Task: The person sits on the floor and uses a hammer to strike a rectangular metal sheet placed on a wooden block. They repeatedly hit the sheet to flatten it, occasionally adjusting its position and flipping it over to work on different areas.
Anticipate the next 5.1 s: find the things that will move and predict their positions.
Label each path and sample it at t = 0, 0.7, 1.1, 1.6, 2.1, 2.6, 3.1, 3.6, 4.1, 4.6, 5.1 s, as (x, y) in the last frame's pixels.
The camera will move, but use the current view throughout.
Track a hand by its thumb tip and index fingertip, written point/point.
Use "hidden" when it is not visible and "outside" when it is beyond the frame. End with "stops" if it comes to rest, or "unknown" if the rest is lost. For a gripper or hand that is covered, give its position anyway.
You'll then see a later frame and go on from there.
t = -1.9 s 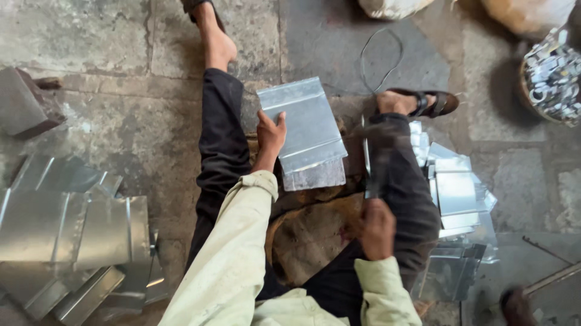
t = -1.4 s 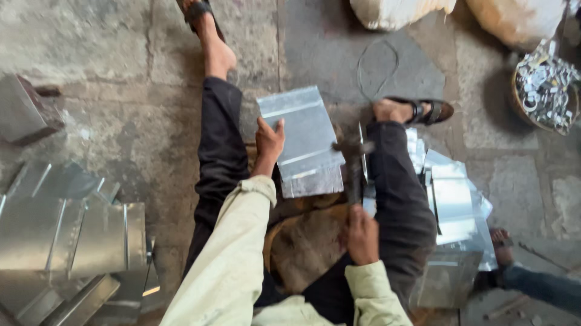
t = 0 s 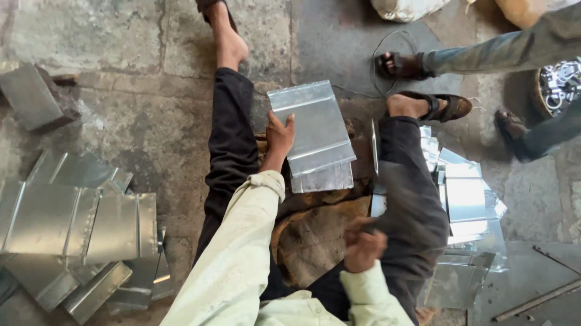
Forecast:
hammer with dark metal head: (392, 204) (319, 188) (331, 185) (346, 179) (352, 175) (359, 194) (356, 181) stops
ribbed rectangular metal sheet: (311, 128) (310, 128) (309, 127) (305, 126) (290, 126) (319, 156) (308, 146) (308, 141) (308, 147) (292, 137) (294, 136)
left hand: (292, 116)/(273, 109) (290, 117)/(270, 111) (287, 116)/(267, 112) (284, 113)/(266, 109) (271, 117)/(252, 116) (327, 178)/(339, 168) (314, 195)/(324, 165) (310, 189)/(319, 165) (290, 146)/(258, 122) (269, 139)/(243, 132) (275, 144)/(249, 132)
right hand: (362, 223)/(351, 223) (330, 220)/(332, 222) (338, 211)/(335, 217) (347, 203)/(342, 213) (355, 202)/(346, 215) (357, 212)/(347, 223) (346, 204)/(345, 210) (353, 199)/(360, 183) (350, 203)/(359, 194) (352, 189)/(367, 175) (350, 193)/(362, 174)

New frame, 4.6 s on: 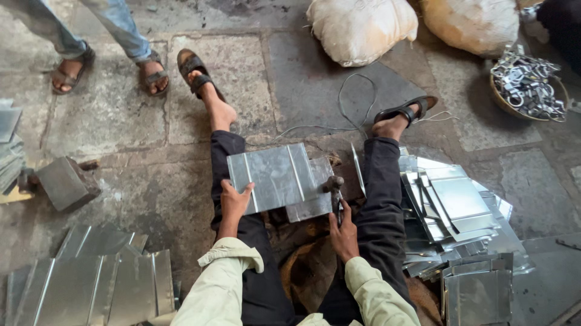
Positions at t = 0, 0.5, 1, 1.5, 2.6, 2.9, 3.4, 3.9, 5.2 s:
hammer with dark metal head: (337, 201) (333, 202) (345, 193) (329, 190) (337, 172) (330, 168) (336, 183) (359, 211) (374, 185)
ribbed rectangular metal sheet: (271, 178) (270, 176) (273, 175) (276, 180) (282, 188) (280, 187) (286, 185) (296, 173) (284, 158)
left hand: (253, 184)/(230, 182) (256, 187)/(233, 181) (260, 183)/(230, 174) (264, 187)/(233, 176) (267, 196)/(238, 182) (265, 195)/(235, 181) (251, 185)/(244, 187) (309, 222)/(300, 224) (280, 166)/(256, 168)
right hand: (331, 213)/(343, 198) (330, 217)/(337, 198) (341, 214)/(351, 196) (327, 204)/(328, 185) (336, 190)/(342, 172) (332, 183)/(336, 166) (339, 202)/(343, 188) (354, 228)/(360, 212) (358, 213)/(376, 196)

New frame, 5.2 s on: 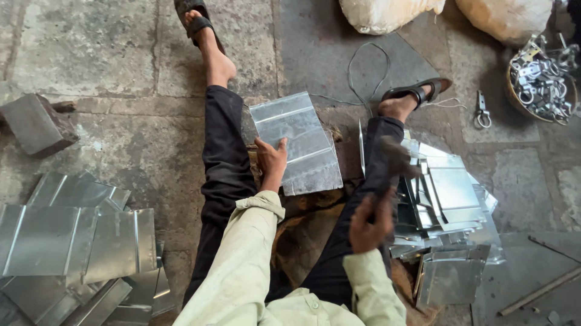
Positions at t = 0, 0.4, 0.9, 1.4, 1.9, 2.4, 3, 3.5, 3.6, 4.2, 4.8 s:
hammer with dark metal head: (390, 177) (361, 171) (333, 183) (325, 177) (321, 179) (307, 189) (342, 203) (384, 197) (396, 192) (382, 196) (374, 208)
ribbed rectangular metal sheet: (290, 130) (296, 135) (295, 136) (295, 133) (296, 134) (297, 134) (300, 140) (301, 138) (302, 138) (294, 141) (128, 192)
left hand: (285, 139)/(259, 138) (287, 139)/(262, 139) (287, 141)/(263, 141) (288, 136)/(262, 134) (288, 139)/(265, 140) (287, 138)/(263, 139) (283, 143)/(264, 138) (284, 141)/(261, 135) (285, 140)/(263, 133) (277, 142)/(254, 137) (117, 226)/(84, 236)
right hand: (367, 202)/(391, 188) (356, 199)/(373, 181) (339, 202)/(343, 186) (334, 197)/(342, 176) (333, 208)/(341, 188) (323, 210)/(326, 187) (326, 218)/(330, 195) (323, 217)/(327, 194) (327, 217)/(332, 195) (338, 209)/(343, 193) (330, 216)/(342, 198)

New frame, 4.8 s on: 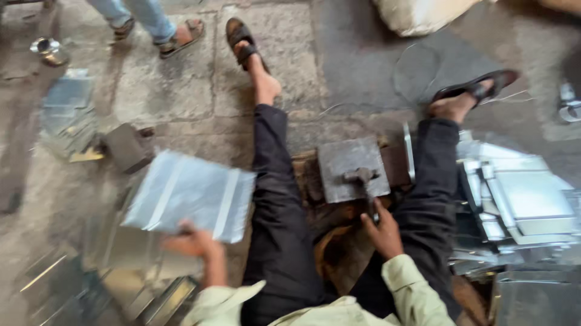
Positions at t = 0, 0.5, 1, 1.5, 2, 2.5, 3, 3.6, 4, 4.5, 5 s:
hammer with dark metal head: (368, 192) (382, 203) (382, 203) (382, 203) (358, 190) (367, 172) (346, 179) (335, 166) (355, 164) (425, 183) (385, 131)
ribbed rectangular metal sheet: (190, 196) (187, 238) (186, 241) (187, 229) stops
ribbed rectangular metal sheet: (409, 152) (409, 152) (411, 133) (359, 155) (315, 162) (320, 138) (331, 135) (341, 125) (337, 125) stops
left hand: (180, 221)/(159, 228) (191, 244)/(177, 248) (190, 232)/(183, 228) (282, 182)/(285, 178) (295, 176)/(282, 170) (306, 150)/(291, 148) (313, 141)/(307, 145) (326, 129)/(311, 132) (326, 130)/(311, 134) (333, 130)/(309, 132) (329, 133)/(302, 135)
right hand: (363, 214)/(375, 196) (400, 154)/(431, 136) (409, 147)/(414, 150) (382, 181)/(386, 171) (364, 206)/(373, 198) (371, 204)/(378, 203) (365, 206)/(364, 214) (373, 198)/(366, 206) (402, 206)/(394, 188) (456, 214)/(435, 190) (435, 188)/(417, 187)

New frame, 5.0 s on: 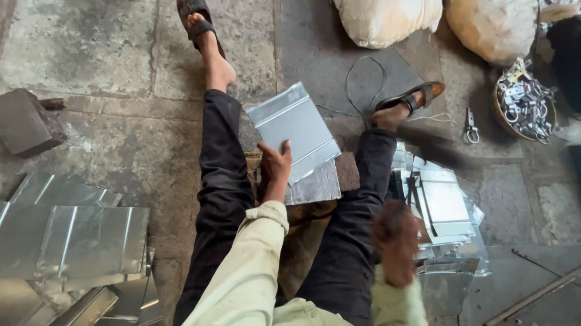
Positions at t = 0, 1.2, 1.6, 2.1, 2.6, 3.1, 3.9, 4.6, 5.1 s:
hammer with dark metal head: (419, 172) (357, 170) (450, 238) (485, 193) (376, 175) (345, 176) (349, 183) (352, 193) (403, 189)
ribbed rectangular metal sheet: (293, 133) (292, 137) (286, 137) (280, 146) (281, 151) (281, 147) (286, 150) (290, 173) (285, 166)
left hand: (287, 139)/(258, 137) (285, 143)/(258, 140) (281, 146)/(252, 145) (276, 155)/(248, 154) (275, 156)/(247, 156) (275, 157)/(247, 157) (283, 161)/(254, 163) (263, 151)/(245, 145) (247, 155)/(242, 157)
right hand: (406, 213)/(386, 210) (360, 196)/(350, 204) (395, 230)/(390, 212) (430, 223)/(406, 209) (362, 200)/(354, 209) (350, 193)/(348, 200) (351, 202)/(351, 212) (347, 219)/(347, 225) (385, 231)/(365, 232)

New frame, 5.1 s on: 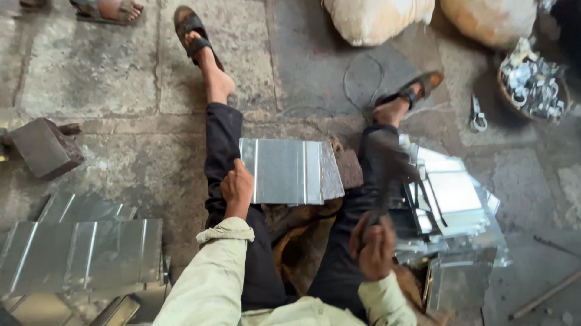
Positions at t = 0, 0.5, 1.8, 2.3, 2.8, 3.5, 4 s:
hammer with dark metal head: (386, 183) (361, 154) (434, 192) (398, 175) (386, 172) (419, 202) (378, 189)
right hand: (375, 226)/(357, 228) (367, 196)/(355, 209) (400, 226)/(380, 227) (386, 223)/(370, 226) (378, 217)/(367, 226) (397, 246)/(376, 244) (374, 226)/(364, 241)

